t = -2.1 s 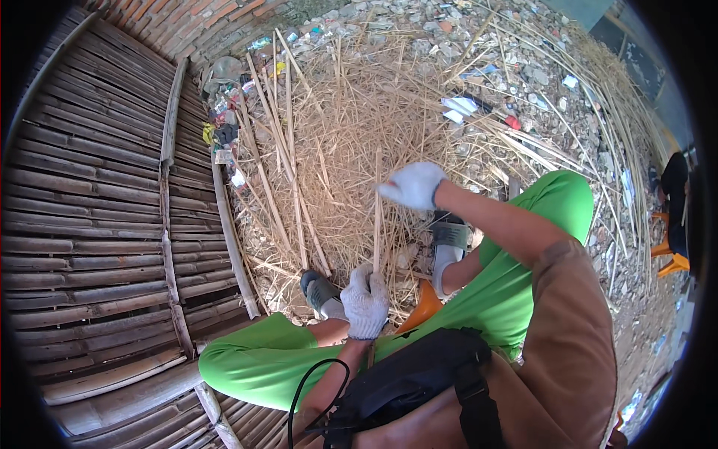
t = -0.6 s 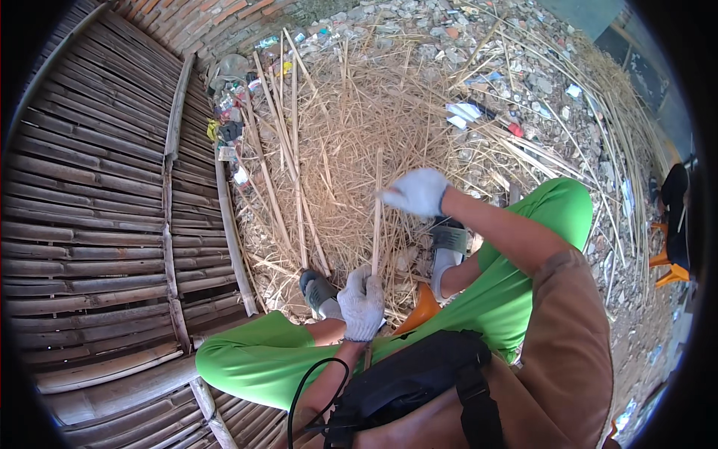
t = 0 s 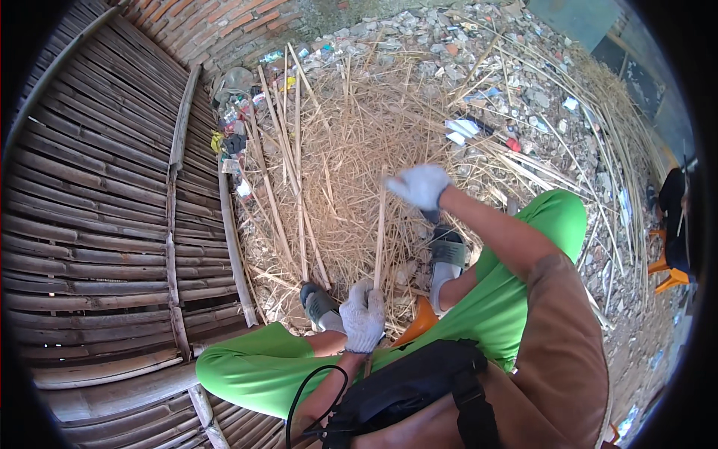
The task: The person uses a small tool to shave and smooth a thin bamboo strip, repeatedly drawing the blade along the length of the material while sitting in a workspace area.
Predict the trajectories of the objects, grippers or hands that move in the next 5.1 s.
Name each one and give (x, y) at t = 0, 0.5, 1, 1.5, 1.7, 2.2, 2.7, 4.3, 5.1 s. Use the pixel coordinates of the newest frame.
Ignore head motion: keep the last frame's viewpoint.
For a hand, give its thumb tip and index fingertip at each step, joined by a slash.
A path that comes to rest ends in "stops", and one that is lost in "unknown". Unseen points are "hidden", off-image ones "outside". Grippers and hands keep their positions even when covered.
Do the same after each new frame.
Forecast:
thin bamboo strip: (379, 256) (375, 282) (363, 297) (362, 290) (363, 291) (367, 294) (366, 296) (365, 294) (364, 291)
red-handled utility knife: (398, 180) (386, 200) (382, 220) (377, 247) (375, 242) (385, 216) (382, 219) (380, 243) (382, 226)
left hand: (374, 292)/(373, 289) (380, 266)/(386, 271) (360, 267)/(367, 265) (359, 269)/(366, 265) (360, 270)/(366, 266) (363, 272)/(369, 268) stops
right hand: (384, 184)/(406, 193) (368, 205)/(381, 210) (367, 230)/(393, 234) (368, 243)/(391, 245) (368, 240)/(393, 243) (372, 230)/(396, 234) (370, 231)/(393, 234) (367, 247)/(398, 247) (369, 236)/(396, 234)

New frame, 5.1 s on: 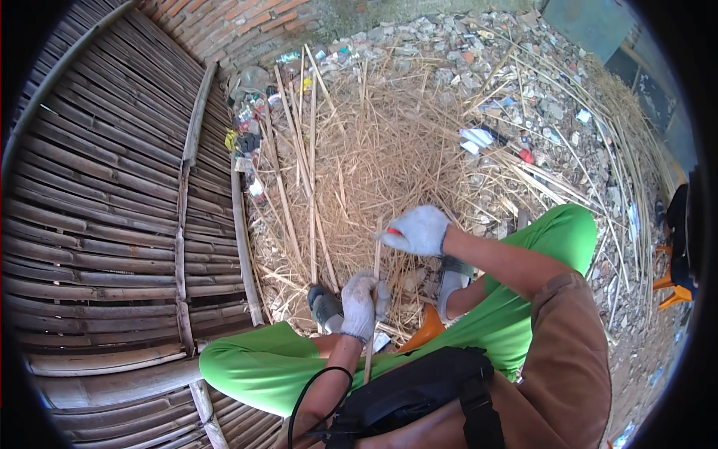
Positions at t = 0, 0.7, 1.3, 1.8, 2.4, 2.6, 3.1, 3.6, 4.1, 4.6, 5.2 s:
thin bamboo strip: (374, 296) (376, 299) (376, 301) (377, 299) (377, 303) (375, 302) (387, 295) (381, 300) (395, 278) (418, 247) (400, 249)
red-handled utility knife: (394, 232) (392, 243) (391, 244) (411, 213) (402, 224) (395, 239) (401, 205) (402, 211) (423, 174) (457, 137) (414, 189)
left hand: (372, 282)/(382, 278) (372, 283)/(381, 280) (376, 281)/(384, 286) (377, 282)/(385, 284) (377, 283)/(384, 286) (377, 283)/(383, 291) (384, 280)/(390, 281) (382, 270)/(401, 278) (399, 285)/(400, 280) (387, 343)/(391, 338) (387, 310)/(394, 309)
right hand: (381, 243)/(407, 242) (381, 248)/(403, 245) (382, 242)/(407, 244) (394, 217)/(411, 229) (386, 236)/(409, 238) (385, 240)/(407, 241) (389, 213)/(395, 220) (381, 224)/(395, 232) (401, 179)/(414, 192) (433, 133)/(434, 145) (395, 193)/(404, 202)

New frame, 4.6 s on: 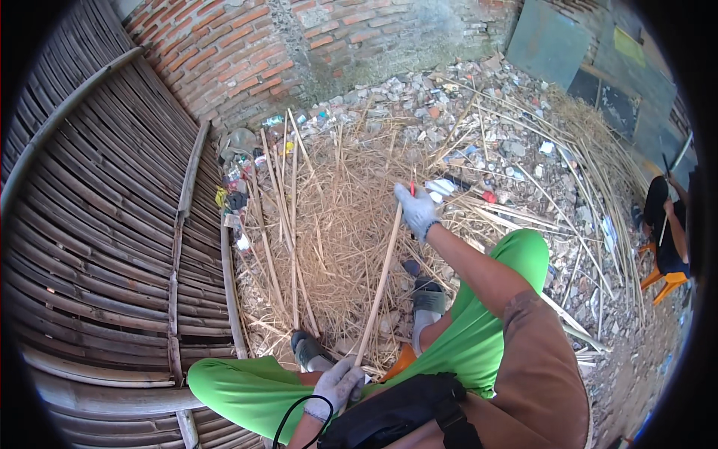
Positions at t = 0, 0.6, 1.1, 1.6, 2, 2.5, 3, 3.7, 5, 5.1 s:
thin bamboo strip: (381, 286) (365, 289) (394, 282) (389, 267) (389, 281) (380, 287) (377, 286) (366, 283) (393, 282) (376, 279)
red-handled utility knife: (412, 189) (376, 237) (434, 161) (429, 135) (415, 137) (415, 138) (408, 151) (383, 173) (425, 155) (406, 170)
left hand: (359, 371)/(363, 368) (357, 341)/(364, 341) (367, 363)/(372, 372) (349, 381)/(353, 390) (358, 378)/(355, 374) (372, 355)/(374, 354) (376, 299)/(380, 293) (374, 249)/(371, 251) (377, 355)/(370, 343) (368, 339)/(369, 337)
right hand: (390, 188)/(393, 198) (359, 242)/(368, 250) (424, 159)/(425, 171) (415, 130)/(413, 140) (400, 135)/(403, 145) (403, 133)/(400, 138) (391, 150)/(387, 157) (366, 176)/(368, 173) (413, 158)/(417, 168) (397, 169)/(400, 182)

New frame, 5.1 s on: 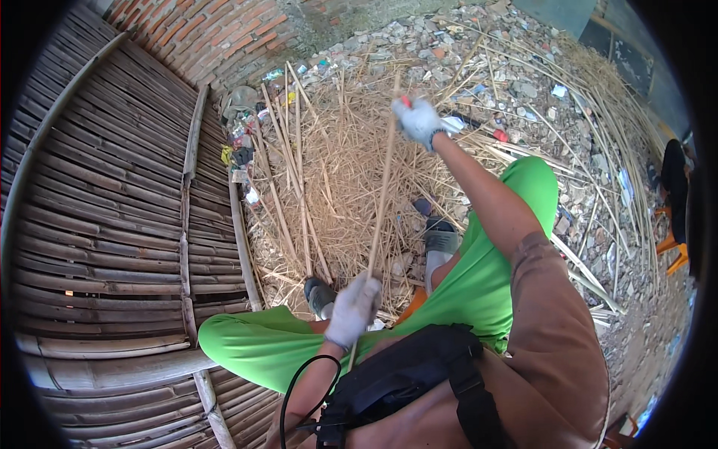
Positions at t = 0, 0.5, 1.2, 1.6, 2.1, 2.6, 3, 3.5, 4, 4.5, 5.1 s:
thin bamboo strip: (380, 216) (318, 227) (293, 198) (316, 175) (346, 203) (357, 205) (340, 210) stops
red-handled utility knife: (406, 102) (380, 154) (376, 185) (359, 165) (359, 186) (372, 162) (353, 188) (352, 214) (350, 224) (350, 230) (354, 200)
left hand: (373, 280)/(376, 278) (328, 241)/(335, 249) (311, 222)/(320, 221) (323, 213)/(330, 210) (346, 232)/(355, 231) (355, 240)/(357, 238) (340, 236)/(348, 236) (334, 237)/(344, 237) (331, 242)/(339, 235) (335, 240)/(343, 236) (337, 241)/(340, 238)
right hand: (396, 101)/(401, 115) (373, 163)/(384, 170) (368, 192)/(376, 191) (343, 172)/(350, 174) (339, 193)/(353, 202) (350, 172)/(365, 181) (345, 193)/(361, 194) (343, 222)/(361, 216) (341, 230)/(360, 227) (341, 237)/(362, 233) (341, 214)/(365, 211)

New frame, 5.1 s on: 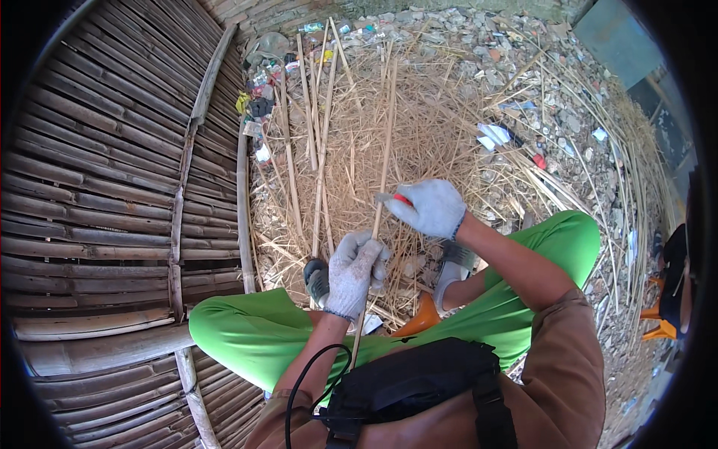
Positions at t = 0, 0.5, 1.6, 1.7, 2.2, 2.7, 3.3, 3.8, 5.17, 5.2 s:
thin bamboo strip: (379, 211) (383, 206) (393, 198) (392, 196) (420, 199) (376, 200) (384, 203) (426, 198) stops
red-handled utility knife: (401, 200) (395, 223) (423, 161) (429, 145) (508, 70) (433, 140) (406, 174) (515, 67) (495, 69) (505, 72)
left hand: (373, 243)/(375, 238) (376, 246)/(377, 241) (374, 264)/(371, 257) (374, 264)/(370, 257) (386, 282)/(384, 272) (367, 253)/(363, 244) (371, 259)/(375, 254) (397, 280)/(394, 272) (379, 282)/(381, 275) (382, 284)/(385, 277)
right hand: (385, 213)/(407, 214) (385, 227)/(406, 222) (410, 162)/(429, 170) (415, 153)/(433, 158) (503, 67)/(509, 79) (427, 146)/(437, 147) (393, 180)/(419, 184) (508, 62)/(508, 72) (477, 74)/(480, 84) (488, 71)/(490, 84)

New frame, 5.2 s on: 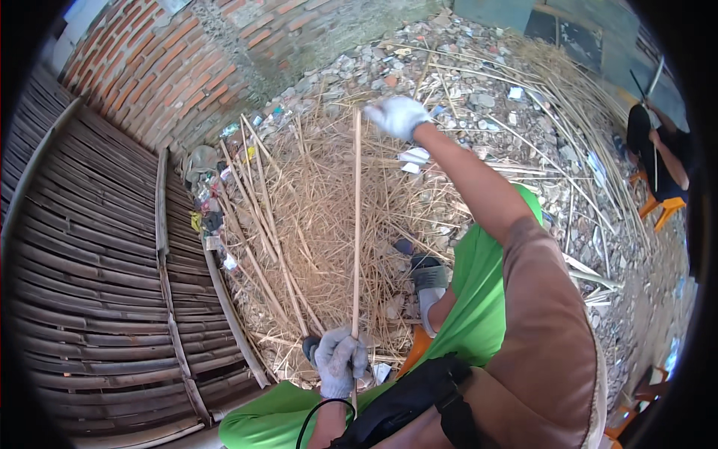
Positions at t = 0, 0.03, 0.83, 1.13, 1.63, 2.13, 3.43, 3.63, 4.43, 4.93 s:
thin bamboo strip: (357, 256) (360, 256) (310, 276) (310, 276) (355, 269) (323, 269) (342, 257) (356, 253) (325, 276) (323, 272)
red-handled utility knife: (377, 107) (388, 103) (330, 261) (333, 292) (366, 116) (340, 216) (341, 157) (359, 117) (332, 262) (331, 255)
left hand: (348, 337)/(350, 330) (351, 337)/(353, 330) (317, 323)/(320, 313) (315, 328)/(320, 317) (345, 335)/(356, 327) (333, 319)/(340, 316) (356, 331)/(353, 325) (366, 336)/(361, 329) (337, 318)/(338, 310) (339, 328)/(338, 318)
right hand: (362, 121)/(373, 126) (371, 113)/(382, 121) (326, 270)/(346, 261) (328, 297)/(344, 285) (354, 125)/(364, 124) (334, 222)/(345, 215) (336, 167)/(350, 161) (346, 126)/(356, 125) (328, 274)/(349, 262) (324, 267)/(348, 254)

